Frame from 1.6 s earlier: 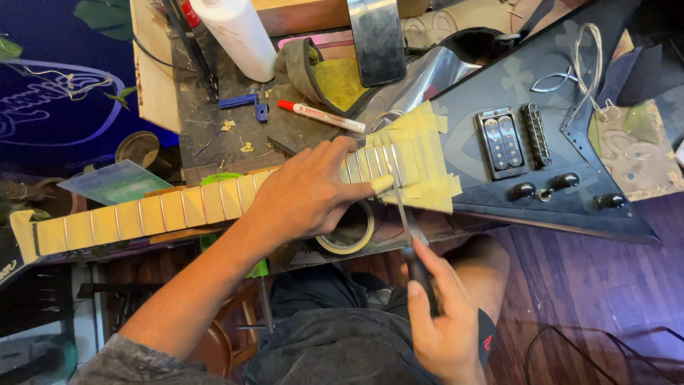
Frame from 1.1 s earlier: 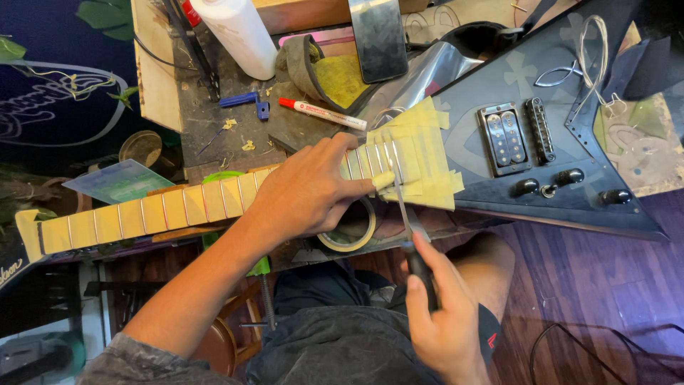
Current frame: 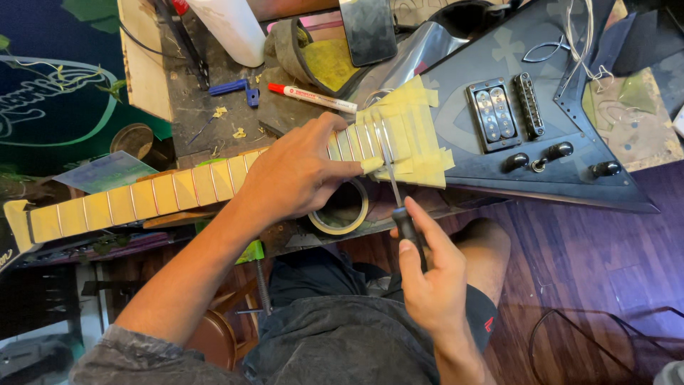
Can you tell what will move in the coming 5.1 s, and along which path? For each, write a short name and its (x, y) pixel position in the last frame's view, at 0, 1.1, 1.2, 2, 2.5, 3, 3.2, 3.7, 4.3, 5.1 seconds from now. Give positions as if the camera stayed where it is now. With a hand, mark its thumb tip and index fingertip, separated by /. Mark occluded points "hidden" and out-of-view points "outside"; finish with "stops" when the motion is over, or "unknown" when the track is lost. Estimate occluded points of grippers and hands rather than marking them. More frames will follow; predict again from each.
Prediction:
metal file with black and blue handle: (398, 201) (400, 194) (396, 196) (389, 186) (399, 203) (388, 191) (387, 171) (405, 164) (397, 215) (389, 198)
right hand: (408, 243)/(409, 202) (411, 233)/(408, 191) (409, 237)/(403, 194) (391, 232)/(386, 193) (405, 245)/(407, 203) (394, 241)/(391, 203) (393, 215)/(392, 173) (408, 203)/(411, 159) (396, 261)/(402, 225) (396, 245)/(400, 207)

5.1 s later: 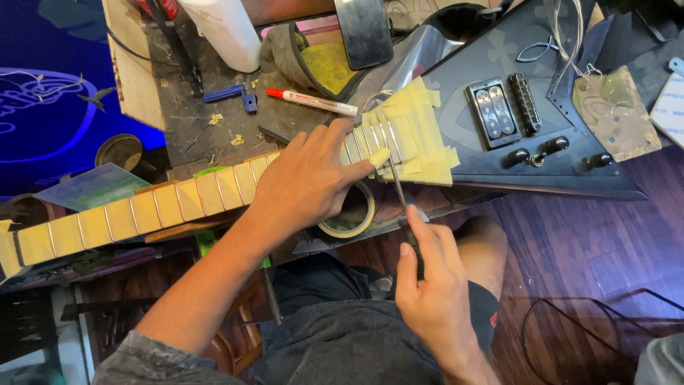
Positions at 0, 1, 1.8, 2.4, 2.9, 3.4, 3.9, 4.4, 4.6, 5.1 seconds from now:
metal file with black and blue handle: (401, 200) (403, 202) (398, 192) (397, 187) (396, 196) (409, 220) (405, 216) (400, 203) (401, 205) (394, 170)
right hand: (410, 246)/(412, 208) (409, 252)/(412, 213) (406, 237)/(407, 197) (405, 233)/(407, 191) (401, 242)/(400, 201) (413, 266)/(409, 230) (407, 267)/(405, 229) (407, 247)/(408, 209) (407, 248)/(411, 212) (400, 209)/(404, 171)

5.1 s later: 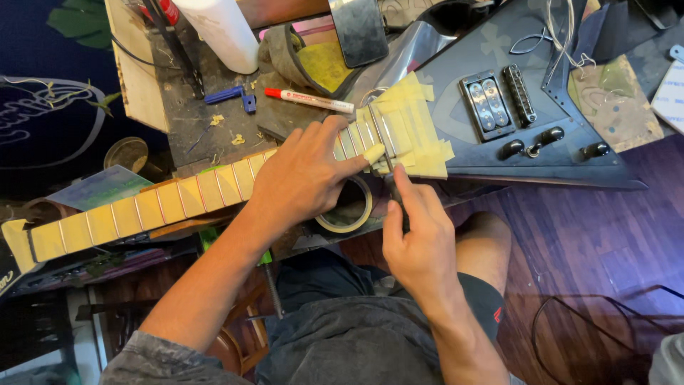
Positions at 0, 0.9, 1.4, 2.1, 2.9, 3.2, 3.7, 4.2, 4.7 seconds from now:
metal file with black and blue handle: (389, 165) (419, 199) (403, 211) (406, 200) (394, 179) (404, 210) (406, 172) (400, 205) (384, 160)
left hand: (340, 172)/(368, 151) (351, 171)/(357, 163) (335, 175)/(361, 167) (340, 176)/(361, 169) (336, 177)/(364, 158) (337, 177)/(364, 159) (347, 170)/(364, 158) (342, 179)/(362, 164) (344, 174)/(367, 154)
right hand: (396, 203)/(399, 165) (426, 240)/(434, 202) (406, 257)/(405, 224) (426, 237)/(421, 203) (407, 216)/(405, 180) (422, 252)/(417, 214) (419, 210)/(414, 168) (403, 249)/(402, 213) (389, 208)/(386, 166)

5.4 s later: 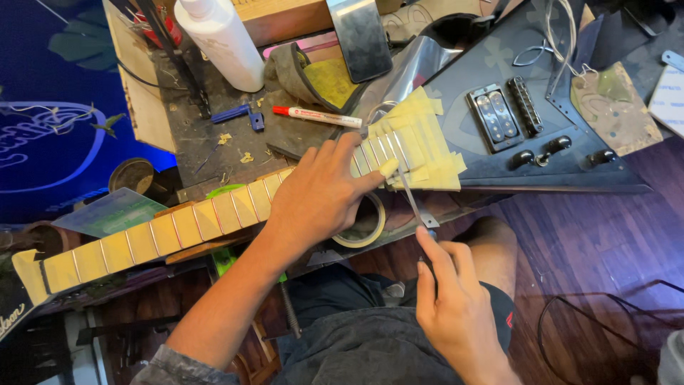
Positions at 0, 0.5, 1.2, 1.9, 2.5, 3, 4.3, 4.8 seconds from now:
metal file with black and blue handle: (418, 219) (420, 223) (398, 177) (404, 190) (415, 218) (415, 209) (432, 224) (426, 222)
left hand: (356, 191)/(378, 173) (356, 190)/(373, 177) (357, 192)/(376, 174) (351, 194)/(377, 182) (358, 194)/(376, 178) (368, 188)/(364, 162) (367, 185)/(364, 164) (372, 184)/(356, 158)
right hand: (422, 269)/(422, 229) (424, 270)/(422, 235) (403, 225)/(401, 186) (409, 238)/(406, 197) (417, 267)/(415, 229) (420, 258)/(418, 218) (454, 260)/(443, 225) (448, 257)/(437, 223)

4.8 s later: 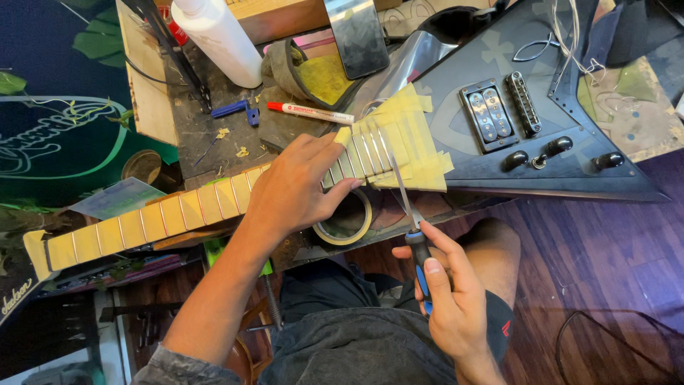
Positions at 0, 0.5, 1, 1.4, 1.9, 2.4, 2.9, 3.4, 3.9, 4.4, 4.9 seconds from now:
metal file with black and blue handle: (413, 222) (403, 220) (397, 212) (403, 195) (404, 218) (403, 227) (401, 226) (407, 204) (393, 203) (400, 223) (376, 179)
left hand: (357, 181)/(342, 155) (346, 188)/(362, 180) (337, 191)/(367, 180) (351, 186)/(357, 182) (340, 186)/(370, 177) (339, 189)/(370, 175) (339, 189)/(363, 179) (355, 185)/(356, 163) (342, 190)/(366, 178) (357, 184)/(348, 172) (338, 194)/(359, 182)
right hand: (432, 260)/(424, 225) (414, 258)/(412, 222) (405, 250)/(406, 213) (412, 231)/(410, 193) (413, 255)/(412, 216) (415, 267)/(414, 227) (408, 268)/(411, 231) (418, 241)/(417, 201) (398, 244)/(398, 204) (414, 264)/(409, 223) (386, 221)/(383, 182)

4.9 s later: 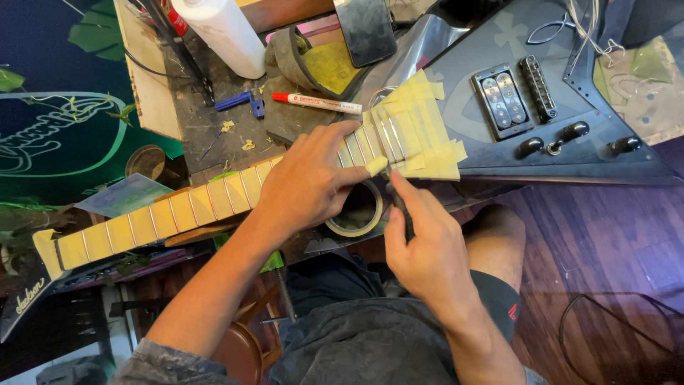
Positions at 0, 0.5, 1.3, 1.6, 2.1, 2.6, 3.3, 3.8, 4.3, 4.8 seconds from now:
metal file with black and blue handle: (388, 169) (386, 164) (408, 198) (398, 206) (405, 216) (394, 183) (433, 277) (421, 267) (429, 276) (426, 212)
left hand: (348, 185)/(370, 172) (349, 183)/(371, 172) (363, 174)/(364, 170) (362, 174)/(359, 170) (350, 182)/(365, 178) (350, 180)/(364, 169) (366, 174)/(346, 168) (372, 286)/(366, 288) (357, 257)/(351, 246) (367, 193)/(365, 169)
right hand: (398, 211)/(395, 172) (398, 205)/(392, 166) (420, 236)/(415, 196) (409, 250)/(405, 210) (406, 257)/(406, 225) (399, 227)/(399, 189) (438, 309)/(443, 288) (432, 290)/(425, 264) (442, 305)/(438, 277) (442, 251)/(437, 207)

